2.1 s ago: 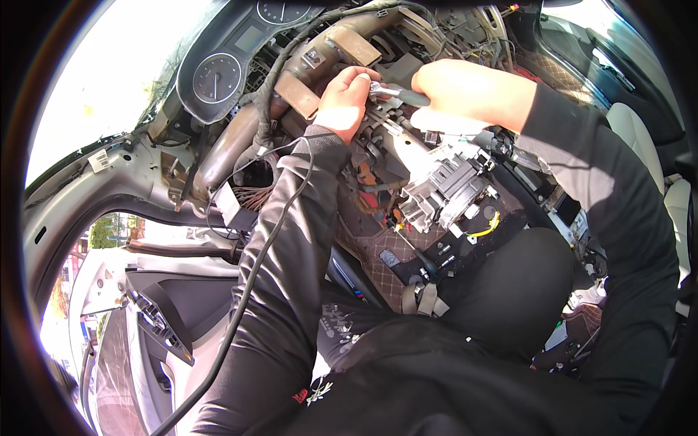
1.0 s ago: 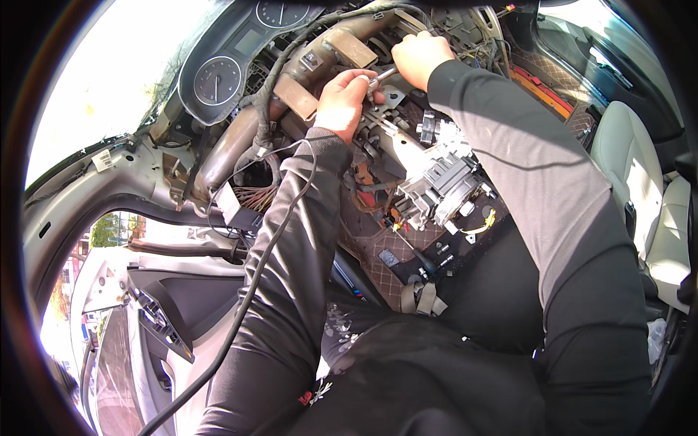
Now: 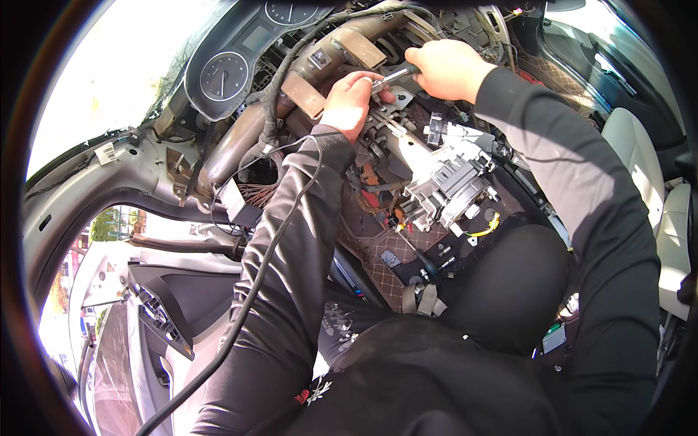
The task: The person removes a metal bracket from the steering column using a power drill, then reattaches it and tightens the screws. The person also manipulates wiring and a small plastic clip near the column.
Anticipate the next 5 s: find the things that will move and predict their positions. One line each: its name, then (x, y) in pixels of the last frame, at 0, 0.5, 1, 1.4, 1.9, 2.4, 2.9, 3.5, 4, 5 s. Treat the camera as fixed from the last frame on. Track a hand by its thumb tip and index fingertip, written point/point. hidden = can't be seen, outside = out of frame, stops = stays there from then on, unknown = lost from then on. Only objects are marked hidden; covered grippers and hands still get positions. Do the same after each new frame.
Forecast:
ratchet wrench: (400, 74) (394, 89) (393, 102) (394, 118) (390, 109) (402, 90) (385, 108) (389, 108) (388, 85) (517, 130)
left hand: (369, 80)/(384, 80) (353, 87)/(369, 79) (354, 92)/(372, 85) (357, 92)/(377, 89) (357, 91)/(376, 90) (369, 99)/(379, 97) (352, 97)/(373, 96) (353, 94)/(375, 98) (356, 92)/(367, 94) (370, 122)/(359, 105)
right hand: (422, 71)/(420, 65) (410, 97)/(420, 85) (414, 119)/(425, 109) (409, 145)/(427, 140) (415, 128)/(416, 115) (422, 85)/(416, 76) (400, 125)/(407, 117) (407, 130)/(405, 110) (409, 83)/(398, 75) (523, 153)/(512, 133)

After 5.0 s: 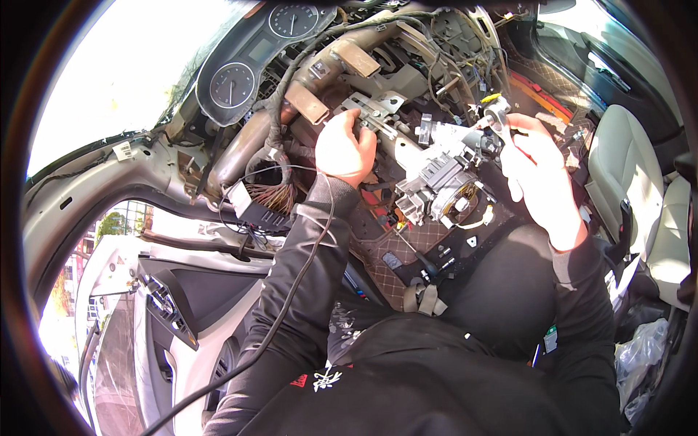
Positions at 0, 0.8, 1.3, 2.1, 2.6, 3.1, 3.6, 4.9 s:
ratchet wrench: (503, 128) (496, 217) (553, 187) hidden hidden hidden hidden hidden
small metal socket bit: hidden (467, 218) (433, 261) (440, 269) (424, 250) (449, 234) hidden hidden
red and black cordless drill: hidden hidden hidden (521, 243) (573, 211) (570, 207) (549, 209) (342, 50)
left hand: (367, 127)/(357, 112) (449, 241)/(443, 207) (436, 266)/(448, 268) (442, 276)/(451, 273) (422, 262)/(443, 234) (445, 244)/(457, 231) (439, 257)/(442, 252) (366, 111)/(362, 112)
right hand: (508, 149)/(498, 130) (509, 234)/(493, 201) (559, 204)/(550, 187) (532, 249)/(535, 239) (571, 232)/(574, 219) (571, 250)/(585, 174) (552, 249)/(549, 196) (363, 60)/(369, 28)

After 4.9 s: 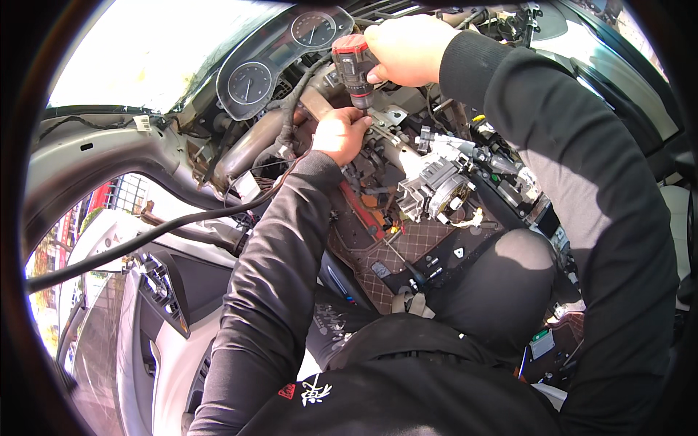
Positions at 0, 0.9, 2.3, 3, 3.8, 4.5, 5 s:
small metal socket bit: hidden hidden hidden hidden hidden (364, 167) (402, 221)
red and black cordless drill: (356, 63) (354, 72) (350, 73) (349, 72) (382, 46) (358, 59) (367, 88)
left hand: (370, 121)/(365, 122) (338, 30)/(345, 30) (331, 32)/(347, 30) (328, 27)/(344, 28) (357, 120)/(357, 113) (372, 171)/(368, 164) (394, 255)/(388, 252)
right hand: (376, 73)/(384, 46) (375, 60)/(371, 47) (361, 51)/(365, 49) (375, 64)/(372, 50) (420, 57)/(416, 33) (393, 57)/(385, 38) (395, 56)/(390, 45)

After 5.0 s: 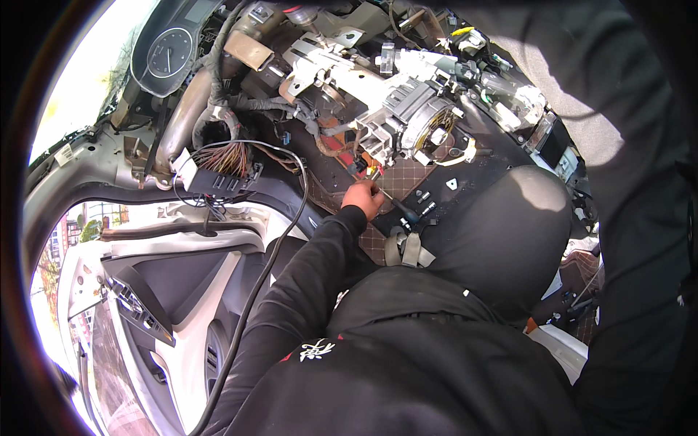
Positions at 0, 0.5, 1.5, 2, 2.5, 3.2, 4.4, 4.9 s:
small metal socket bit: (379, 159) (415, 193) hidden hidden hidden hidden hidden hidden
red and black cordless drill: (299, 11) (294, 9) outside outside outside outside outside outside
left hand: (380, 194)/(373, 192) (415, 194)/(414, 186) outside outside (376, 75)/(373, 58) (432, 133)/(447, 83) (437, 138)/(438, 87) (440, 139)/(438, 88)

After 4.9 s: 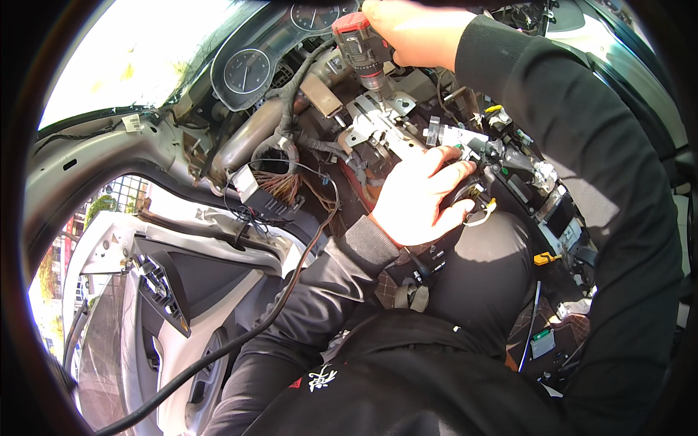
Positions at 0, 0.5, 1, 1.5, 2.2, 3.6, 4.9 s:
red and black cordless drill: (363, 45) (354, 45) (372, 45) (376, 44) (383, 38) (358, 48) (371, 30)
left hand: (466, 206)/(470, 165) (448, 192)/(454, 158) (350, 4)/(376, 13) outside/(388, 5) (350, 8)/(343, 22) (349, 140)/(349, 140) (382, 111)/(374, 103)
right hand: (400, 54)/(389, 22) (398, 53)/(388, 21) (410, 49)/(401, 20) (409, 49)/(398, 15) (402, 45)/(371, 21) (400, 43)/(382, 21) (408, 41)/(401, 2)

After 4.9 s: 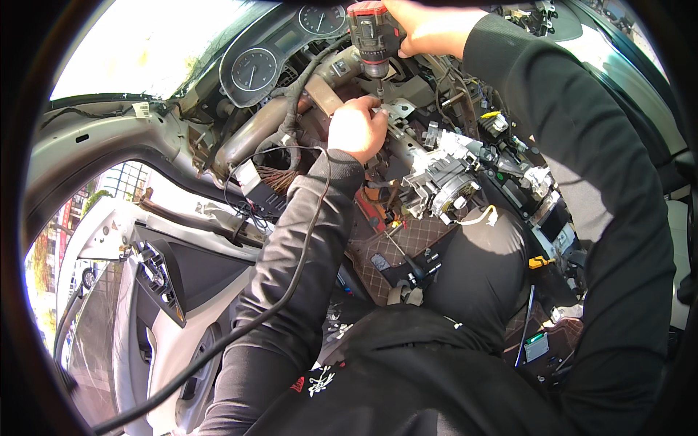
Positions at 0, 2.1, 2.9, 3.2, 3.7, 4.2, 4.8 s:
red and black cordless drill: (375, 35) (501, 241) stops
silver metal bracket: (390, 118) (390, 118) (376, 117) (379, 115) (385, 98) (403, 139) (401, 159)
left hand: (382, 113)/(375, 106) (411, 239)/(412, 233) (363, 155)/(349, 130) (363, 141)/(356, 116) (369, 110)/(367, 98) (376, 136)/(381, 124) (395, 153)/(400, 146)
right hand: (410, 46)/(405, 9) (519, 190)/(519, 189) (401, 128)/(408, 128) (404, 118)/(412, 118) (415, 87)/(433, 100) (417, 85)/(434, 107) (417, 98)/(428, 124)

